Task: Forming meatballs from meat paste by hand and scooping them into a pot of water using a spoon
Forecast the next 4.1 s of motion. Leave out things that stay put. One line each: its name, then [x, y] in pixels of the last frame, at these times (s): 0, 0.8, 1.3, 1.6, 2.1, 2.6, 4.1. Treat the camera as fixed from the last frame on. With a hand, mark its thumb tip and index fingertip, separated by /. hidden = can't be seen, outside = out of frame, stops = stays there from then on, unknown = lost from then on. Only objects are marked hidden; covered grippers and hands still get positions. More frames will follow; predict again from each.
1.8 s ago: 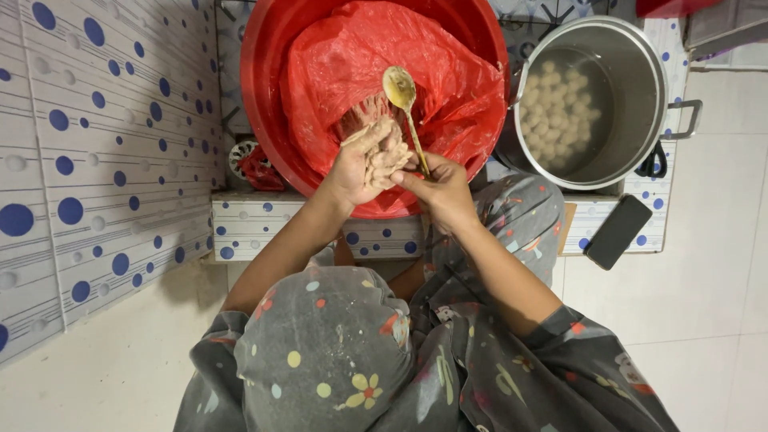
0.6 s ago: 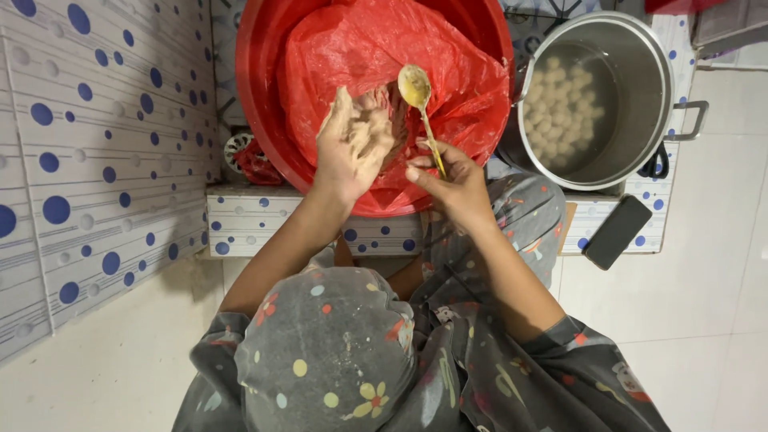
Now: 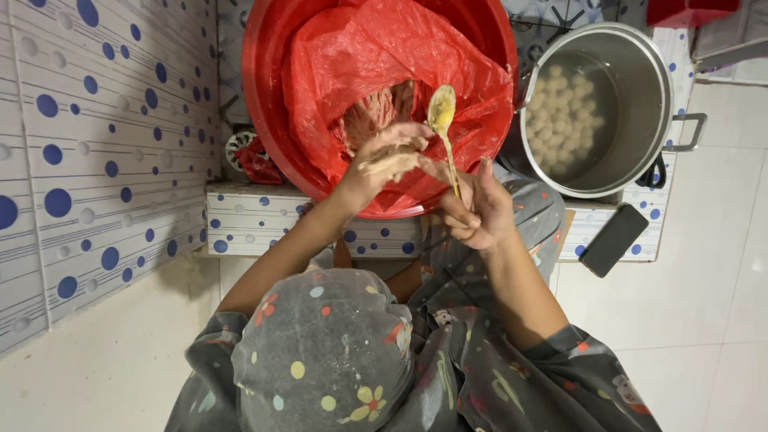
gold spoon: [445, 138] [456, 124] [454, 126] [442, 154] [431, 151] [451, 139] [447, 140]
small handful of meat paste: [391, 163] [395, 177] [391, 154] [395, 168] [400, 174] [376, 158] [376, 137]
left hand: [418, 162]/[426, 134] [417, 152]/[423, 155] [406, 153]/[407, 143] [425, 186]/[425, 155] [427, 193]/[430, 172] [377, 108]/[392, 130] [411, 139]/[393, 143]
right hand: [493, 161]/[432, 169] [431, 174]/[469, 117] [438, 178]/[463, 129] [495, 173]/[433, 171] [488, 167]/[429, 156] [466, 176]/[451, 162] [465, 173]/[465, 170]

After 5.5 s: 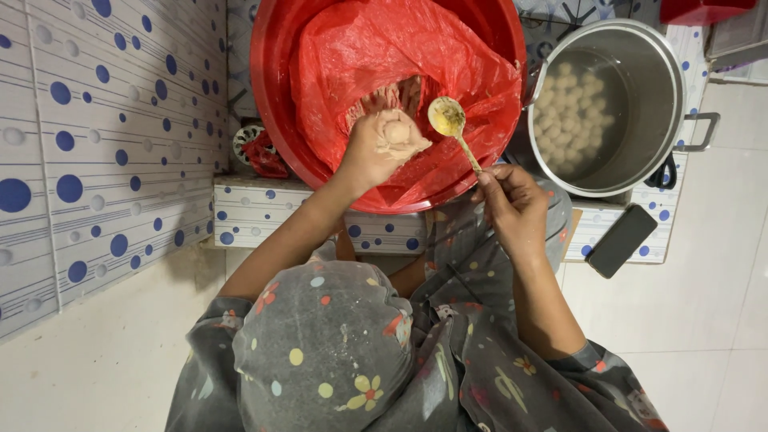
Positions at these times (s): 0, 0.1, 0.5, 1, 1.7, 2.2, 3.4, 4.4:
gold spoon: [461, 139] [461, 140] [466, 132] [440, 134] [487, 146] [550, 126] [440, 147] [441, 159]
pale meatball: [396, 131] [394, 131] [396, 125] [398, 131] [472, 124] hidden hidden hidden
left hand: [415, 130]/[416, 128] [418, 128]/[416, 125] [434, 139]/[429, 127] [426, 142]/[421, 137] [402, 152]/[397, 150] [400, 150]/[389, 152] [403, 124]/[394, 127] [412, 99]/[400, 139]
right hand: [482, 175]/[483, 175] [482, 176]/[483, 176] [494, 167]/[495, 166] [475, 174]/[478, 173] [511, 183]/[509, 180] [569, 147]/[564, 143] [461, 188]/[455, 178] [474, 195]/[460, 186]

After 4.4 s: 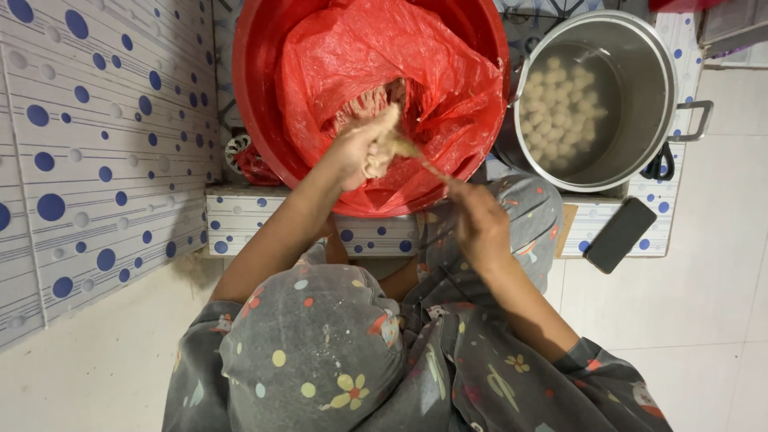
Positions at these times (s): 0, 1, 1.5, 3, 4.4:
gold spoon: [422, 161] [401, 158] [382, 164] [391, 153] [450, 143]
small handful of meat paste: [377, 154] [366, 146] [360, 149] [369, 144] [368, 122]
left hand: [389, 103]/[380, 143] [363, 99]/[358, 132] [350, 98]/[356, 127] [342, 101]/[398, 104] [397, 124]/[389, 115]
right hand: [457, 196]/[442, 187] [421, 197]/[415, 186] [407, 211]/[402, 200] [416, 193]/[408, 182] [475, 180]/[469, 169]

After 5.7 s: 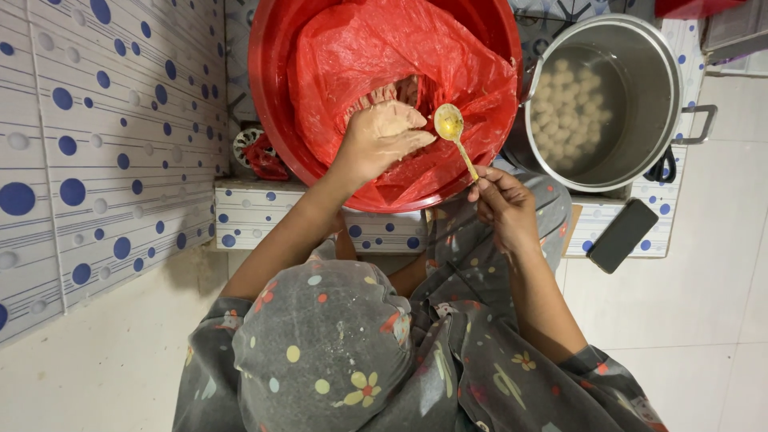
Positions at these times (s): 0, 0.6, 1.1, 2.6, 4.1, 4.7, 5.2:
gold spoon: [458, 143] [461, 144] [459, 140] [518, 142] [561, 99] [561, 100] [576, 101]
small handful of meat paste: [389, 125] [388, 128] [389, 138] [387, 142] hidden hidden hidden
pale meatball: [390, 120] [390, 122] [397, 127] [509, 121] hidden hidden hidden
left hand: [426, 139]/[424, 124] [428, 139]/[421, 136] [429, 146]/[412, 146] [401, 151]/[390, 149] [356, 121]/[352, 118] [359, 121]/[354, 120] [356, 123]/[352, 124]
right hand: [481, 180]/[476, 169] [483, 185]/[480, 172] [486, 183]/[482, 169] [547, 185]/[542, 176] [562, 138]/[563, 128] [562, 138]/[562, 128] [573, 141]/[575, 132]

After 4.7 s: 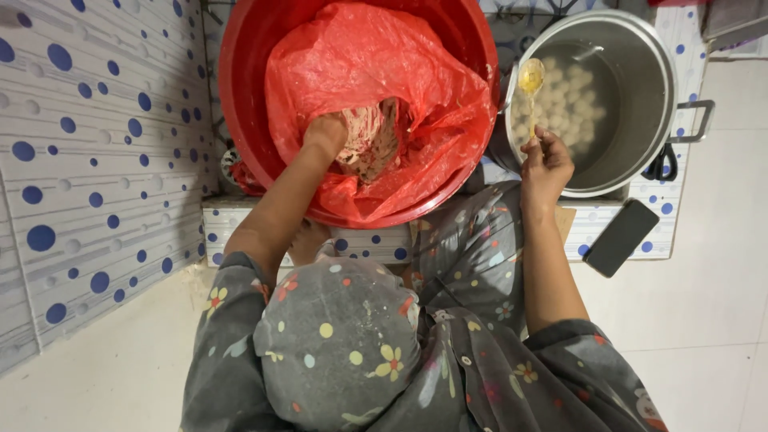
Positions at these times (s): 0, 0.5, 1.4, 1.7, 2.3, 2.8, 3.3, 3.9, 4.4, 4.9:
gold spoon: [532, 100] [547, 100] [555, 107] [549, 104] [549, 99] stops
large handful of meat paste: hidden hidden hidden hidden [357, 133] [348, 123] [352, 128] [367, 134] [366, 131] [376, 135]
left hand: [339, 128]/[335, 126] [337, 129]/[334, 130] [313, 122]/[307, 126] [309, 138]/[306, 137] [363, 143]/[354, 132] [349, 96]/[345, 117] [377, 122]/[355, 105] [393, 124]/[383, 105] [380, 114]/[378, 120] [403, 128]/[389, 123]
right hand: [535, 139]/[535, 129] [547, 142]/[548, 133] [550, 147]/[554, 137] [545, 144]/[548, 134] [547, 139]/[548, 131] [545, 137]/[547, 127] [543, 136]/[546, 126] [540, 137]/[542, 127] [541, 137]/[543, 127] [547, 139]/[549, 131]

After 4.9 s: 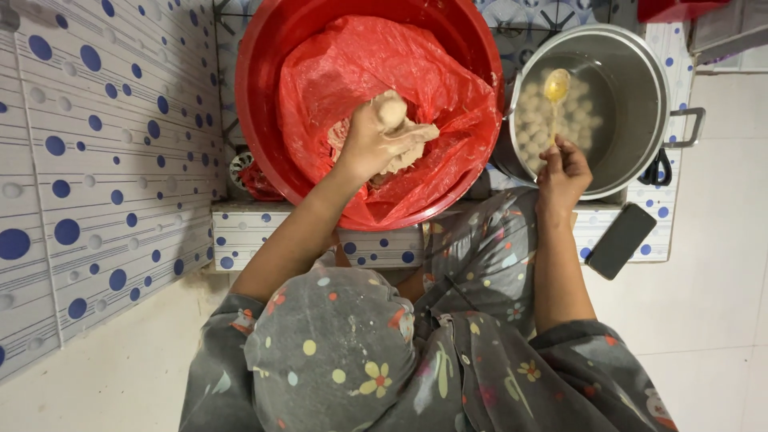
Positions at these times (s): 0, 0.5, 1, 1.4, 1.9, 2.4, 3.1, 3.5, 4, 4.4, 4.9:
gold spoon: [554, 108] [527, 105] [500, 113] [496, 115] [490, 118] [469, 115] [436, 149] [549, 131] [554, 136] [547, 124] [551, 124]
large handful of meat paste: [400, 139] [391, 132] [397, 106] [395, 107] [396, 122] [405, 118] [397, 137] [384, 138] [371, 128] [378, 139] [392, 144]
pale meatball: [391, 112] [390, 107] [400, 99] [400, 104] [400, 111] [411, 111] [416, 135] [537, 111] hidden hidden hidden
left hand: [426, 133]/[412, 128] [420, 111]/[404, 122] [436, 112]/[428, 92] [417, 81]/[411, 113] [437, 115]/[411, 127] [445, 129]/[431, 111] [414, 147]/[417, 141] [398, 148]/[390, 138] [385, 154]/[385, 115] [381, 160]/[391, 142] [395, 168]/[389, 127]
right hand: [556, 146]/[557, 139] [536, 151]/[538, 140] [515, 156]/[514, 147] [512, 158]/[510, 147] [508, 163]/[509, 149] [501, 161]/[492, 149] [466, 177]/[461, 174] [568, 161]/[568, 154] [569, 158]/[563, 150] [559, 152]/[557, 144] [555, 158]/[555, 150]

